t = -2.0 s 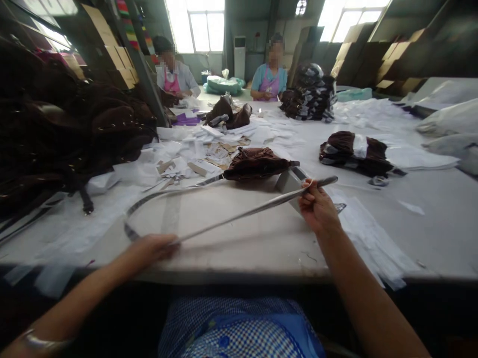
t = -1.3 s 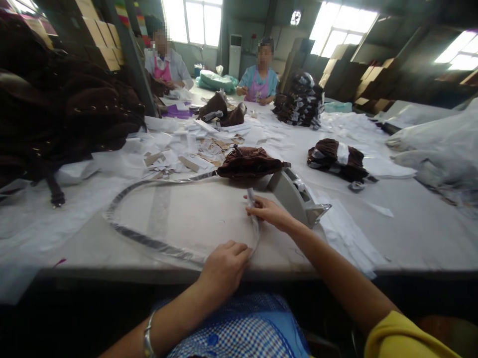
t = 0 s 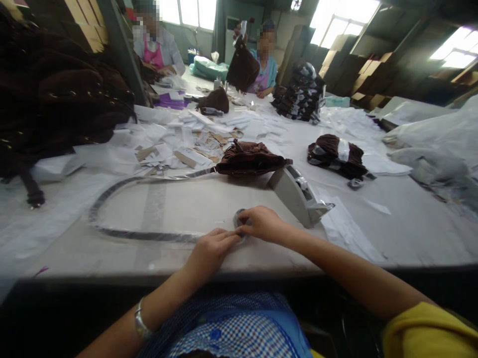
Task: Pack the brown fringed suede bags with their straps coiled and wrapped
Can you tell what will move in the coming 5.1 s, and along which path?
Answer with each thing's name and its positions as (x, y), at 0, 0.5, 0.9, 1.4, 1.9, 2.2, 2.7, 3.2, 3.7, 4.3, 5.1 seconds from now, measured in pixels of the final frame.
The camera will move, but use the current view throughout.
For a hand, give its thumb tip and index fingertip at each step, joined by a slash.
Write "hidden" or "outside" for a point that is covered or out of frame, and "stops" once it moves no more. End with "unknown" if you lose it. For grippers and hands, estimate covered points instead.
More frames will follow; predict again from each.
long strap in translucent sleeve: (176, 238) (166, 245) (159, 242) (164, 241) (166, 239) (158, 234) (230, 223) (235, 226) stops
left hand: (232, 243)/(243, 239) (220, 246)/(231, 238) (217, 239)/(229, 234) (219, 238)/(228, 237) (217, 236)/(228, 236) (220, 233)/(231, 228) (224, 233)/(232, 223) (229, 237)/(238, 226) (230, 233)/(243, 219) (227, 230)/(236, 222) (234, 237)/(235, 227)
right hand: (239, 230)/(243, 229) (236, 232)/(236, 238) (237, 224)/(228, 225) (244, 227)/(235, 226) (241, 234)/(234, 229) (241, 230)/(235, 234) (239, 231)/(234, 232) (241, 235)/(236, 238) (244, 234)/(238, 235) (246, 231)/(244, 233) (241, 238)/(236, 231)

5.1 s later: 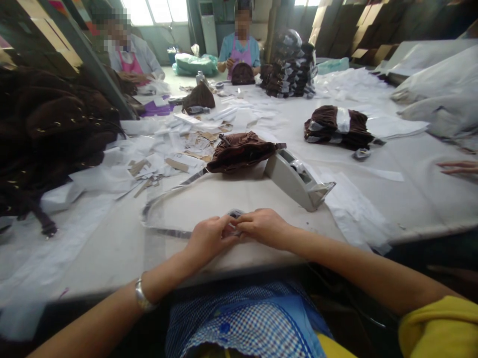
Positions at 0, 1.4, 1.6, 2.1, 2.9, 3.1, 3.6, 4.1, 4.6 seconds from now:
long strap in translucent sleeve: (235, 223) (235, 223) (239, 225) (236, 223) (240, 222) (243, 228) (248, 229) (245, 220) (240, 221)
left hand: (234, 235)/(234, 224) (233, 236)/(240, 220) (239, 247)/(245, 221) (234, 238)/(241, 223) (234, 237)/(235, 228) (235, 241)/(241, 231) (243, 245)/(245, 233) (240, 238)/(243, 224) (239, 238)/(239, 228)
right hand: (241, 234)/(236, 228) (248, 234)/(240, 228) (248, 238)/(245, 236) (244, 238)/(237, 230) (250, 242)/(241, 231) (251, 236)/(246, 237) (256, 244)/(253, 239) (251, 235)/(245, 231) (247, 238)/(243, 231)

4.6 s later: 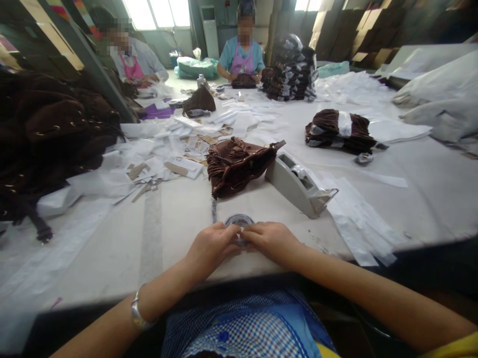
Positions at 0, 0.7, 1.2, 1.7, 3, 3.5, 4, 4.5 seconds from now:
brown fringed suede bag: (238, 166) (225, 183) stops
long strap in translucent sleeve: (239, 228) (233, 228) (205, 242) (200, 240) (187, 253) (185, 253) (182, 252) (179, 252)
small cardboard strip: hidden hidden (178, 169) (178, 169) (178, 169) (178, 169) (177, 169) (166, 148)
left hand: (238, 246)/(238, 235) (217, 237)/(216, 225) (194, 247)/(209, 242) (196, 259)/(198, 248) (185, 268)/(197, 258) unknown
right hand: (246, 246)/(242, 238) (239, 244)/(235, 240) (207, 264)/(206, 261) (208, 233)/(209, 234) (180, 212)/(194, 219) (179, 172)/(181, 166) (180, 167)/(182, 166) (163, 157)/(166, 157)

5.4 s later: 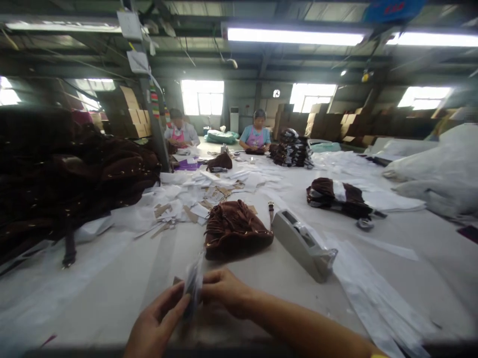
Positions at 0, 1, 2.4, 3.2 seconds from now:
long strap in translucent sleeve: (193, 287) (194, 287) (197, 288) (201, 281)
small cardboard strip: (181, 283) (179, 289) (193, 308) hidden
left hand: (188, 292)/(188, 282) (190, 296)/(180, 276) (190, 304)/(192, 297) (190, 323)/(195, 290)
right hand: (194, 293)/(191, 297) (201, 290)/(195, 292) (195, 303)/(200, 308) (198, 296)/(199, 302)

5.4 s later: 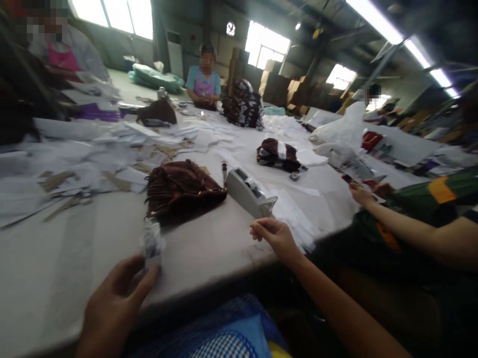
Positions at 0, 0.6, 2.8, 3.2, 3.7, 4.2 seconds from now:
brown fringed suede bag: (181, 192) (181, 192) (181, 192) (177, 183) (167, 179) (165, 190)
long strap in translucent sleeve: (152, 247) (156, 255) (108, 244) (55, 201) stops
left hand: (156, 268)/(143, 261) (152, 275)/(144, 265) (78, 258)/(72, 242) (183, 211)/(184, 206) (182, 201)/(180, 195) (197, 268)/(204, 259)
right hand: (254, 227)/(251, 228) (148, 273)/(156, 278) (218, 206)/(213, 207) (218, 197)/(210, 195) (186, 184)/(176, 168) (182, 214)/(172, 206)

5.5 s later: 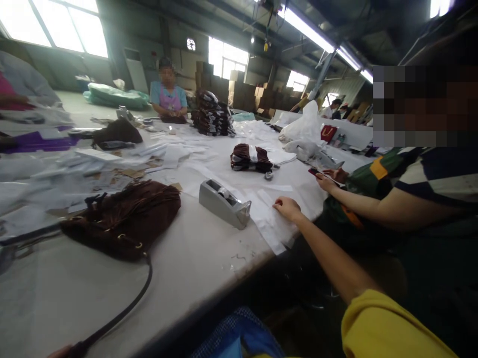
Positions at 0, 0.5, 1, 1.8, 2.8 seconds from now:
brown fringed suede bag: hidden hidden (116, 227) (101, 233) (119, 222)
translucent white wrapping sleeve: (285, 212) (223, 200) outside outside outside
right hand: (274, 206)/(276, 206) (213, 216)/(218, 208) outside outside outside

